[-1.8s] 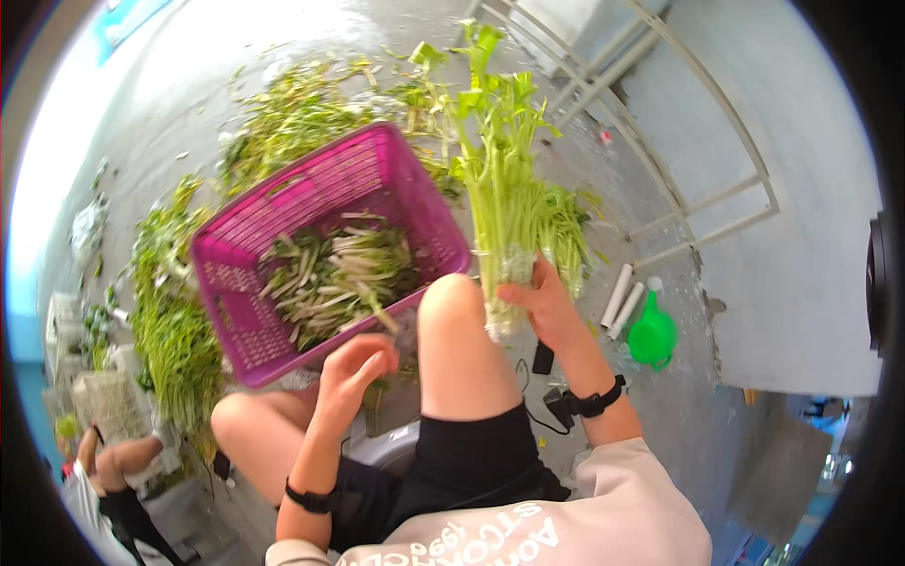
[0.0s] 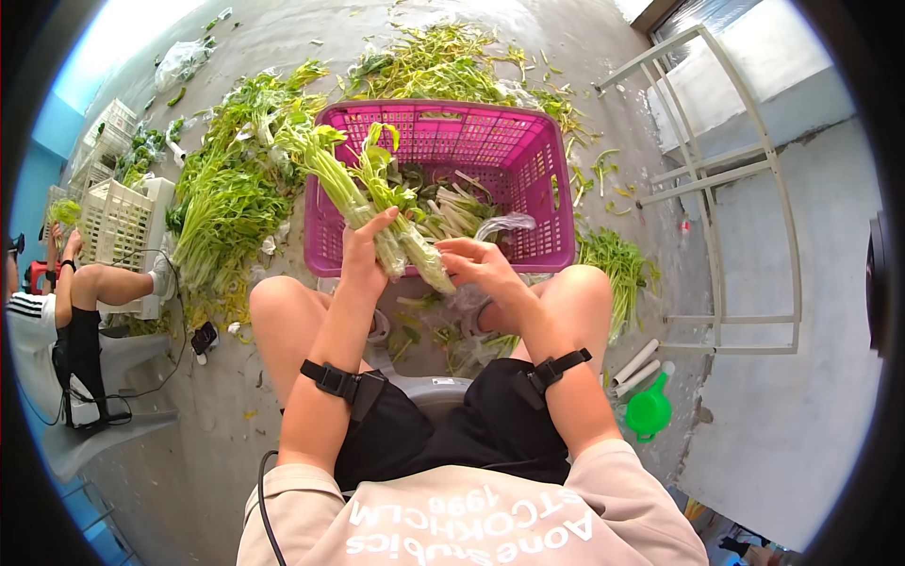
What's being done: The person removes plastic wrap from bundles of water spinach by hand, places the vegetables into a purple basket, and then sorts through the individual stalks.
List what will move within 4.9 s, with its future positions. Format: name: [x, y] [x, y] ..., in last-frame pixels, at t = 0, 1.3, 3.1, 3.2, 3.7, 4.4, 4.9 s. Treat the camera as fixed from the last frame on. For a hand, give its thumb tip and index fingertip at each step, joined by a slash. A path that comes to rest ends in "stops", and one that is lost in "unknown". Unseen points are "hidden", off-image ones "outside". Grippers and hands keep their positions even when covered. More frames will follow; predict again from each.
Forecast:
water spinach bundle: [394, 219] [387, 212] [410, 220] [410, 223] [406, 220] [385, 210] [424, 227]
water spinach bundle: [338, 184] [314, 211] [348, 168] [337, 174] [302, 198] [286, 189] [353, 168]
clear plastic wrap: [426, 260] [444, 225] [452, 250] [454, 253] [452, 250] [482, 248] [509, 237]
clear plastic wrap: [382, 246] [368, 236] [385, 236] [382, 237] [366, 237] [347, 227] [375, 228]
left hand: [393, 211]/[387, 199] [361, 203]/[361, 194] [410, 216]/[398, 202] [403, 216]/[388, 201] [380, 211]/[348, 190] [353, 198]/[327, 184] [391, 212]/[380, 202]
right hand: [449, 253]/[445, 245] [527, 215]/[522, 221] [470, 232]/[468, 241] [468, 235]/[469, 244] [472, 242]/[472, 251] [526, 242]/[525, 244] [535, 235]/[532, 240]

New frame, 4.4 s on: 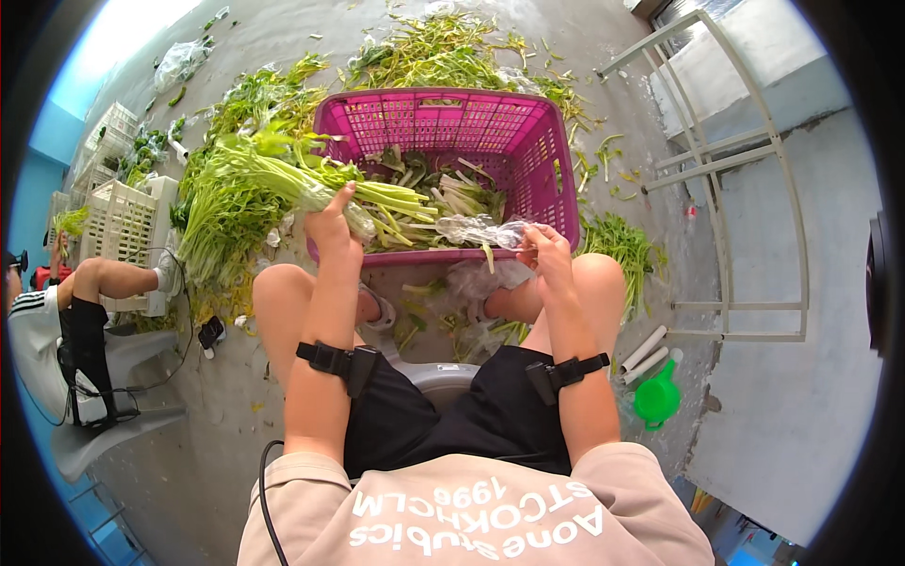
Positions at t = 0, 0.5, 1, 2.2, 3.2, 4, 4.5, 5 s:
water spinach bundle: [385, 195] [424, 211] [424, 211] hidden hidden hidden hidden hidden
water spinach bundle: [287, 180] [353, 157] [333, 153] [538, 208] [540, 207] [537, 209] [532, 205] [554, 210]
clear plastic wrap: [484, 232] [511, 221] [460, 312] hidden hidden hidden hidden hidden
clear plastic wrap: [348, 215] [377, 215] [363, 212] [486, 244] [481, 239] [490, 241] stops
left hand: [353, 185]/[327, 173] [392, 199]/[381, 189] [379, 189]/[369, 188] [474, 249]/[476, 238] [460, 243]/[461, 228] [474, 257]/[474, 250] [478, 267]/[484, 264] [467, 257]/[468, 240]
right hand: [529, 225]/[527, 228] [537, 218]/[534, 223] [458, 312]/[466, 301] [503, 220]/[497, 209] [510, 216]/[504, 200] [507, 215]/[500, 207] [495, 220]/[491, 213] [534, 209]/[530, 205]

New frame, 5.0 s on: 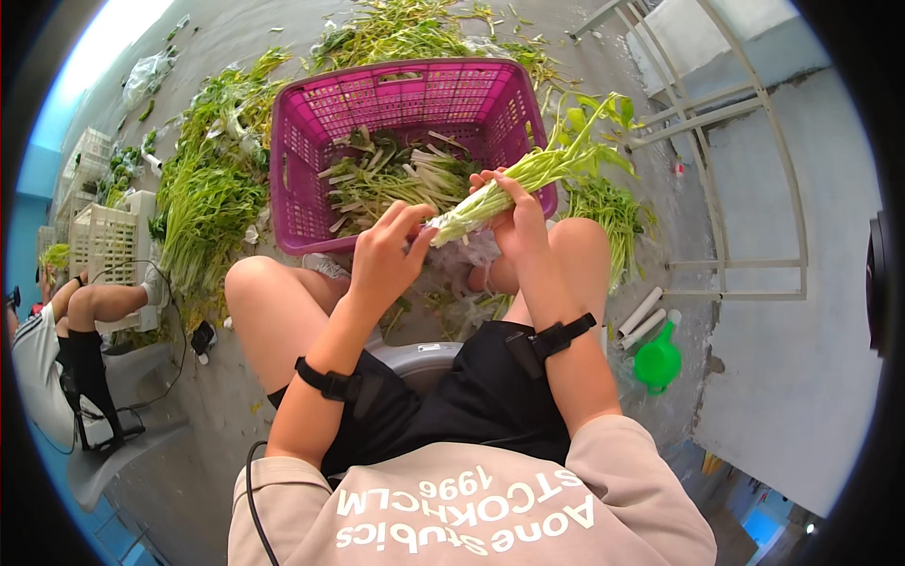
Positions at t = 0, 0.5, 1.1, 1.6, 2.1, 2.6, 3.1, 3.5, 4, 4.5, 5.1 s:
water spinach bundle: [526, 174] [504, 172] [516, 178] [522, 178] [517, 177] [517, 174] [513, 175] [518, 193] [511, 199] [518, 165] [396, 187]
clear plastic wrap: [460, 219] [461, 213] [466, 236] [472, 244] [472, 247] [469, 247] [465, 221] [453, 239] [481, 257] [443, 273] hidden
left hand: [433, 232]/[431, 214] [451, 239]/[450, 231] [424, 219]/[425, 206] [456, 241]/[462, 231] [453, 240]/[456, 232] [444, 243]/[447, 235] [441, 231]/[443, 223] [422, 259]/[423, 258] [461, 262]/[470, 256] [420, 290]/[424, 288] [431, 294]/[428, 282]
right hand: [504, 175]/[500, 171] [468, 183]/[468, 180] [504, 178]/[496, 166] [521, 185]/[511, 168] [512, 183]/[502, 169] [508, 181]/[498, 169] [497, 171]/[495, 165] [521, 171]/[510, 176] [494, 182]/[481, 185] [515, 150]/[490, 158] [481, 175]/[471, 168]

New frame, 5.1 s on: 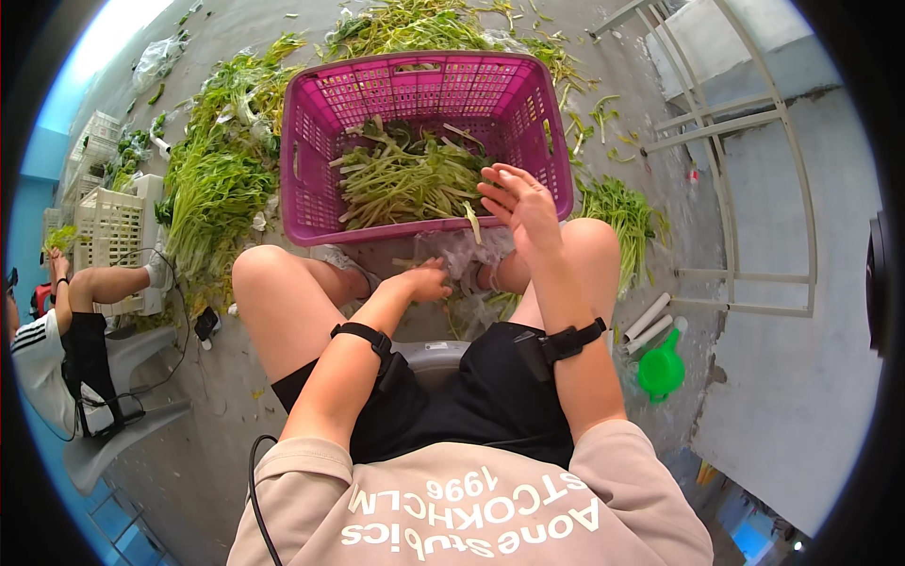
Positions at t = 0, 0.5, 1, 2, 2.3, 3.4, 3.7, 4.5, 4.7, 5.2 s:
water spinach bundle: hidden hidden [609, 246] [633, 237] [653, 230] [383, 151] [458, 185] [521, 178] [506, 177] [528, 183]
clear plastic wrap: hidden hidden [600, 276] [615, 284] [619, 299] [428, 227] [480, 279] [482, 250] [473, 249] [481, 224]
left hand: [447, 290]/[445, 277] [446, 291]/[442, 286] [404, 318]/[402, 313] [456, 261]/[460, 256] [493, 242]/[501, 239] [391, 166]/[408, 152] [456, 208]/[467, 202] [472, 230]/[469, 220] [472, 235]/[471, 222] [473, 246]/[473, 240]
right hand: [508, 175]/[498, 168] [711, 258]/[705, 251] [598, 281]/[604, 286] [619, 269]/[616, 259] [639, 271]/[625, 246] [479, 193]/[478, 170] [467, 226]/[456, 213] [490, 211]/[489, 196] [485, 204]/[480, 195] [503, 188]/[503, 179]

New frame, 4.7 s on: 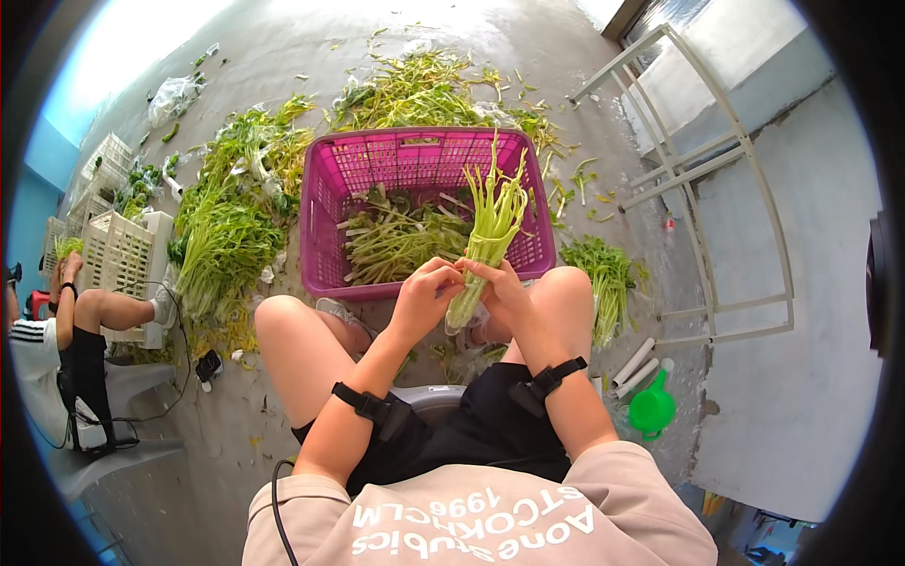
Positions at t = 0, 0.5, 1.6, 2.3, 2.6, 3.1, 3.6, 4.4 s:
water spinach bundle: [489, 238] [509, 242] [527, 240] [538, 240] [524, 253] [541, 249] [454, 229] [434, 249]
clear plastic wrap: [464, 301] [470, 279] [469, 271] [465, 291] [475, 298] [469, 299] [453, 343] hidden
left hand: [463, 288]/[461, 277] [465, 297]/[465, 292] [456, 266]/[439, 273] [441, 300]/[430, 301] [446, 298]/[438, 302] [416, 267]/[419, 269] [451, 342]/[450, 339] [458, 363]/[456, 359]
right hand: [473, 261]/[468, 254] [488, 247]/[487, 239] [504, 242]/[512, 226] [506, 241]/[521, 223] [526, 238]/[527, 232] [535, 231]/[536, 228] [443, 229]/[447, 228] [619, 294]/[616, 290]

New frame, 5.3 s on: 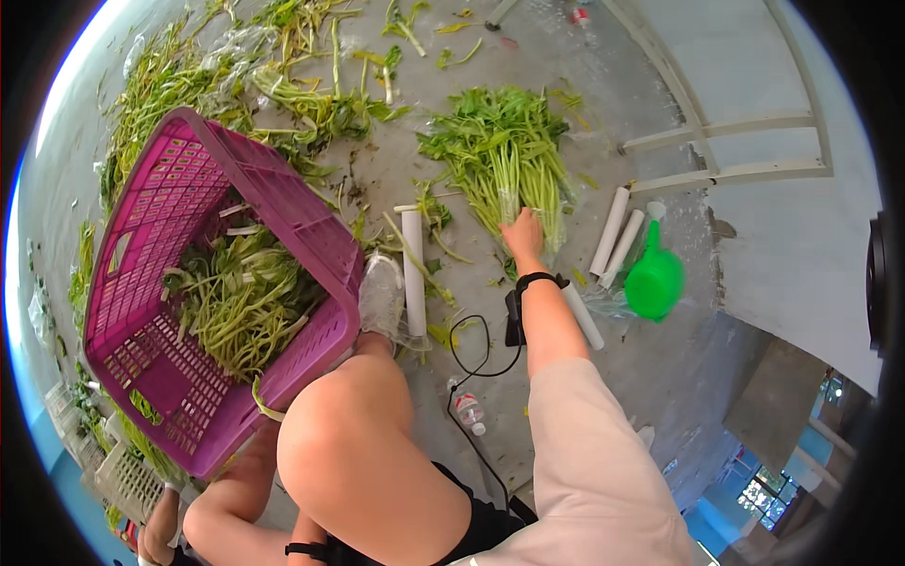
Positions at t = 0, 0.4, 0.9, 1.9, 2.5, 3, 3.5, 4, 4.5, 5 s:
water spinach bundle: [506, 173] [529, 186] [180, 517] [158, 391] [159, 406] [165, 443] [186, 433] [257, 419] [288, 371] [269, 305]
clear plastic wrap: [511, 209] [535, 228] outside [234, 433] [236, 442] [242, 450] [272, 475] [269, 482] [262, 547] [320, 400]
left hand: [330, 450]/[326, 443] [322, 430]/[322, 422] [279, 561]/[255, 527] [261, 448]/[205, 420] [263, 461]/[192, 419] [214, 478]/[201, 436] [251, 480]/[225, 437] [235, 490]/[232, 488] [282, 554]/[278, 561] [292, 418]/[290, 407]
right hand: [498, 227]/[519, 215] [523, 236]/[520, 233] outside/[301, 559] [241, 437]/[253, 431] [242, 436]/[249, 436] [251, 419]/[257, 421] [219, 453]/[217, 420] [233, 420]/[230, 403] [251, 340]/[259, 323] [225, 250]/[244, 262]

